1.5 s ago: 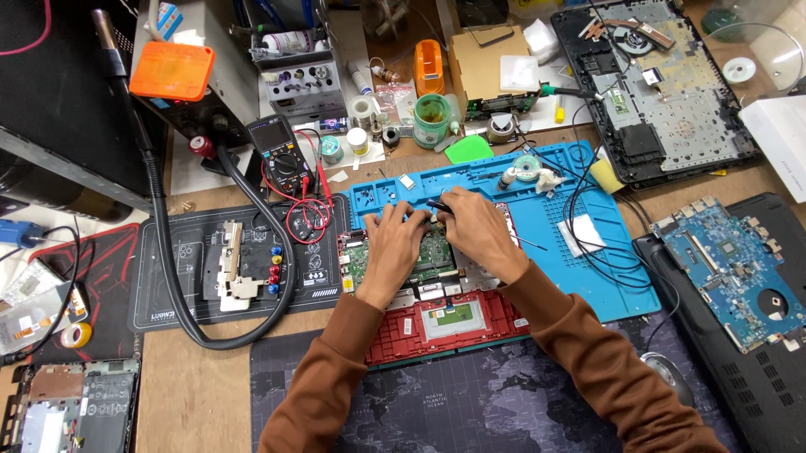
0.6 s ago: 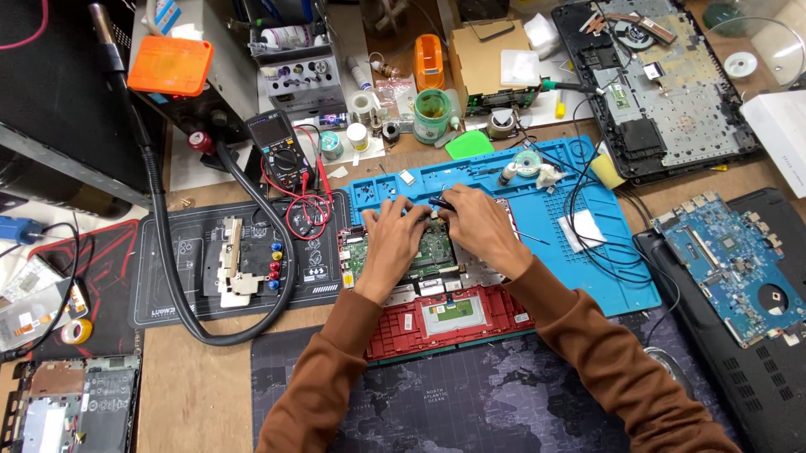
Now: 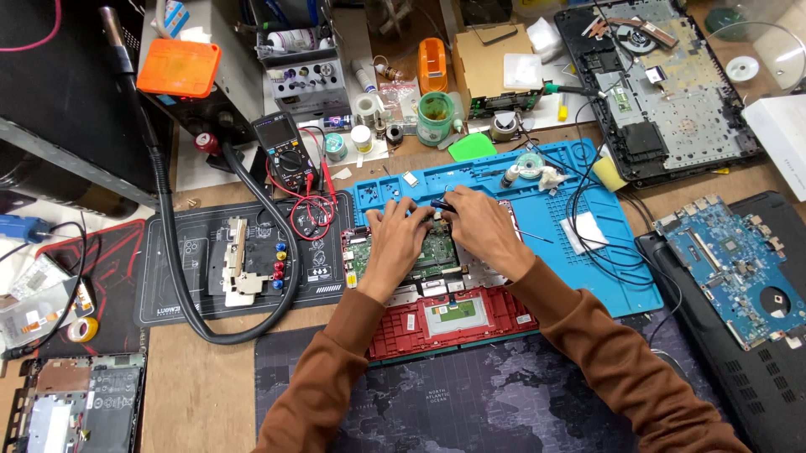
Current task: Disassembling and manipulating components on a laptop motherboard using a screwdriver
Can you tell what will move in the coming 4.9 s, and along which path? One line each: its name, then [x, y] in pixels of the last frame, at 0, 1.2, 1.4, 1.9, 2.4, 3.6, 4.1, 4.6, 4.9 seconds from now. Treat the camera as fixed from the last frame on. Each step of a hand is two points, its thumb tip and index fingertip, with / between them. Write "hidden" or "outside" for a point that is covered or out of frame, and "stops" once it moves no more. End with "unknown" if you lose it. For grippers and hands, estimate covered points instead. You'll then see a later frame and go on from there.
dark blue precision screwdriver: [447, 208] [509, 141] [508, 123] [511, 139] [517, 134] [372, 229] [360, 188] [369, 209] [364, 236]
left hand: [431, 222]/[431, 215] [431, 223]/[430, 216] [431, 224]/[430, 216] [431, 222]/[430, 215] [417, 224]/[430, 218] [328, 249]/[338, 236] [325, 249]/[336, 236] [331, 253]/[338, 243] [331, 253]/[339, 243]
right hand: [448, 211]/[444, 205] [491, 161]/[491, 163] [505, 142]/[502, 150] [517, 162]/[521, 152] [520, 148]/[528, 145] [373, 236]/[372, 229] [366, 203]/[358, 190] [370, 222]/[364, 208] [366, 249]/[362, 238]

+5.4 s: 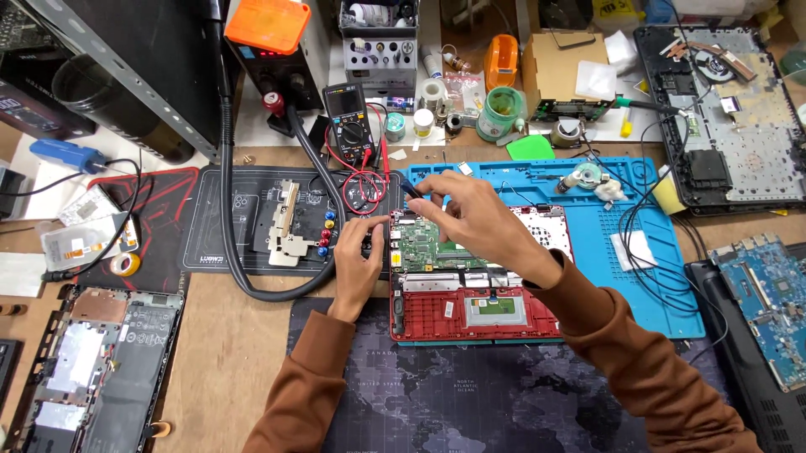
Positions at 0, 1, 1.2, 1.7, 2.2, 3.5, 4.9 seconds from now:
dark blue precision screwdriver: [414, 193] [401, 63] [363, 35] [347, 48] hidden hidden hidden
left hand: [379, 226]/[389, 218] [304, 123]/[314, 112] [292, 101]/[306, 92] [289, 101]/[303, 92] [289, 99]/[302, 89] [316, 102]/[329, 95] [425, 253]/[420, 234]
right hand: [418, 204]/[411, 203] [382, 78]/[391, 62] [356, 45]/[357, 32] [347, 58]/[340, 39] [343, 49]/[342, 40] [372, 48]/[374, 51] [446, 248]/[434, 244]

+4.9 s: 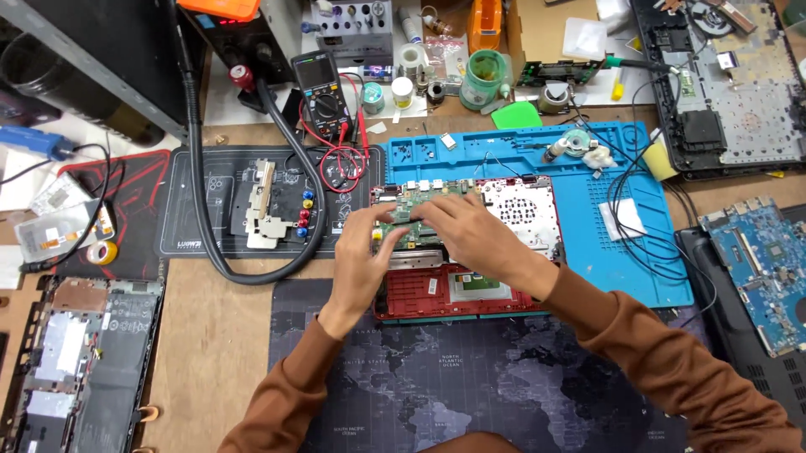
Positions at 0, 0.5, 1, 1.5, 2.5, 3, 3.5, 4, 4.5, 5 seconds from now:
flat black pry tool: [405, 223] [400, 249] [399, 249] [398, 246] [398, 248] [399, 249] [398, 250] [397, 250] [396, 248] [422, 230]
left hand: [404, 229]/[397, 209] [387, 261]/[383, 250] [386, 260]/[386, 250] [387, 260]/[387, 249] [388, 261]/[386, 251] [386, 262]/[386, 251] [388, 262]/[386, 251] [387, 262]/[385, 251] [387, 261]/[386, 251] [390, 266]/[390, 261]
right hand: [425, 224]/[413, 219] [417, 251]/[410, 250] [418, 258]/[410, 253] [419, 257]/[410, 253] [421, 245]/[410, 253] [420, 248]/[410, 250] [419, 256]/[409, 255] [426, 252]/[411, 255] [422, 255]/[408, 258] [401, 249]/[394, 254]

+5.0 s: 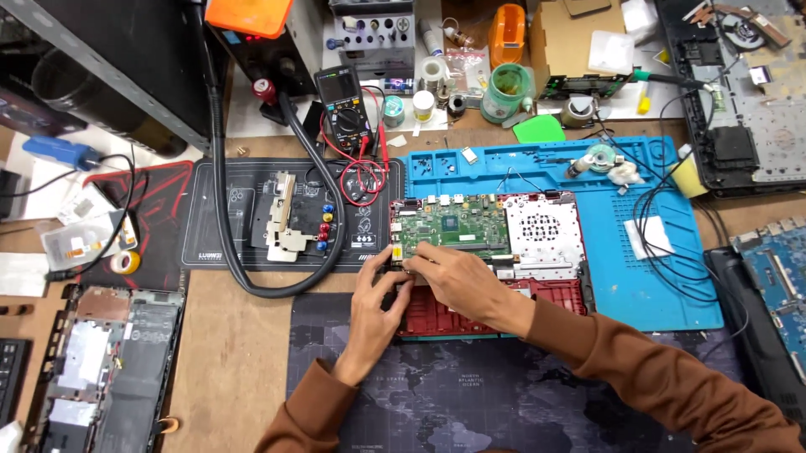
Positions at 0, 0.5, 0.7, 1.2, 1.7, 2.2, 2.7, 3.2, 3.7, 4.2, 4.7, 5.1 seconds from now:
flat black pry tool: [444, 248] [476, 229] [507, 223] [487, 276] [481, 303] [472, 307] [476, 300] [480, 299] [496, 302] [483, 298] [478, 297] [538, 272]
left hand: [411, 283]/[411, 278] [409, 278]/[404, 263] [430, 265]/[429, 250] [461, 259]/[470, 255] [459, 259]/[468, 256] [463, 261]/[468, 257] [466, 258]/[467, 256] [467, 258]/[467, 256] [461, 254]/[463, 254] [460, 257]/[465, 255] [465, 255]/[466, 255] [478, 260]/[478, 255]
right hand: [422, 266]/[415, 271] [478, 237]/[473, 229] [510, 228]/[496, 217] [498, 309]/[497, 312] [486, 317]/[480, 315] [474, 324]/[471, 319] [477, 328]/[477, 323] [483, 327]/[481, 322] [505, 322]/[496, 318] [494, 314]/[484, 310] [484, 322]/[479, 320] [539, 277]/[539, 265]

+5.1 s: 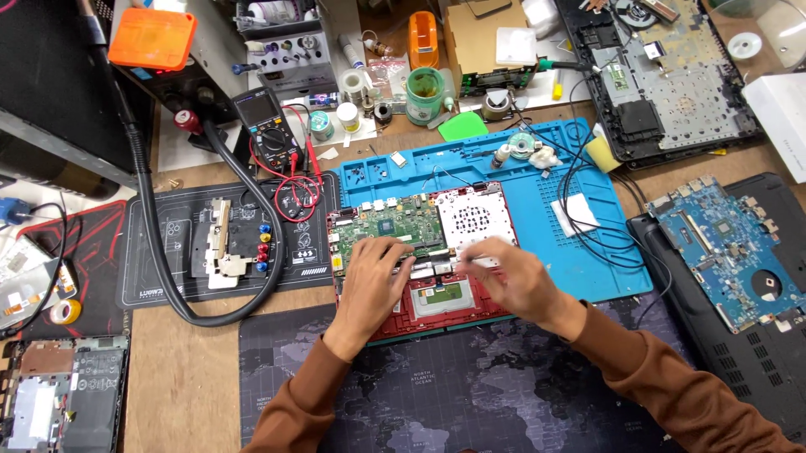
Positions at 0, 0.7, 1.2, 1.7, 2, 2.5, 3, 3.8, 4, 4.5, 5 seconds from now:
flat black pry tool: [463, 262] [490, 225] [493, 234] [479, 251] [478, 250] [480, 251] [479, 253] [478, 252] [478, 252] [473, 252] [414, 220]
left hand: [413, 259]/[414, 254] [427, 267]/[429, 259] [428, 264]/[431, 258] [427, 264]/[429, 259] [424, 265]/[426, 258] [422, 266]/[429, 260] [422, 266]/[431, 259] [422, 268]/[431, 261] [421, 268]/[430, 261] [424, 267]/[432, 259] [325, 222]/[333, 213]
right hand: [465, 267]/[462, 255] [475, 235]/[474, 210] [475, 239]/[465, 234] [464, 252]/[462, 249] [463, 252]/[461, 252] [465, 252]/[460, 255] [465, 251]/[459, 255] [466, 253]/[461, 258] [466, 253]/[460, 256] [462, 254]/[460, 256] [436, 235]/[418, 229]

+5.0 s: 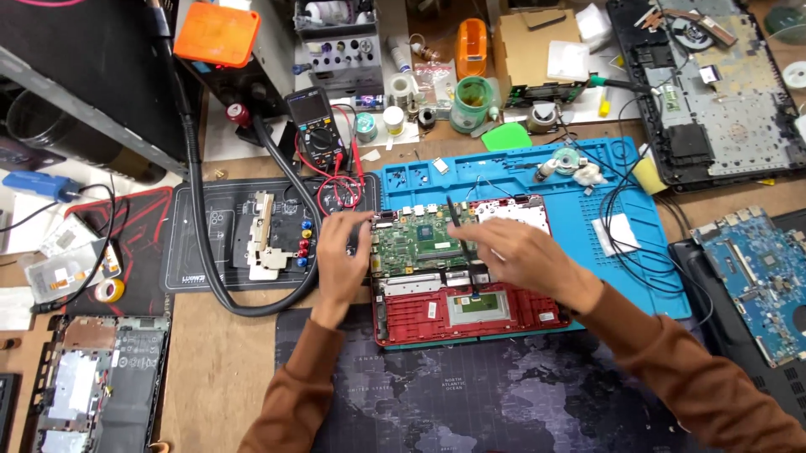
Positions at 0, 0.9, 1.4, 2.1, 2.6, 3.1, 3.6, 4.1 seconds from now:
flat black pry tool: [458, 232] [470, 283] stops
left hand: [366, 225]/[375, 218] [384, 227]/[388, 217] [385, 232]/[390, 217] [384, 231]/[390, 213] [382, 225]/[392, 217] [388, 220]/[394, 217] [391, 214]/[394, 216] [396, 207]/[395, 211]
right hand: [476, 247]/[458, 240] [420, 223]/[412, 218] [414, 223]/[404, 220] [411, 222]/[411, 225] [419, 223]/[412, 222] [434, 255]/[433, 249] stops

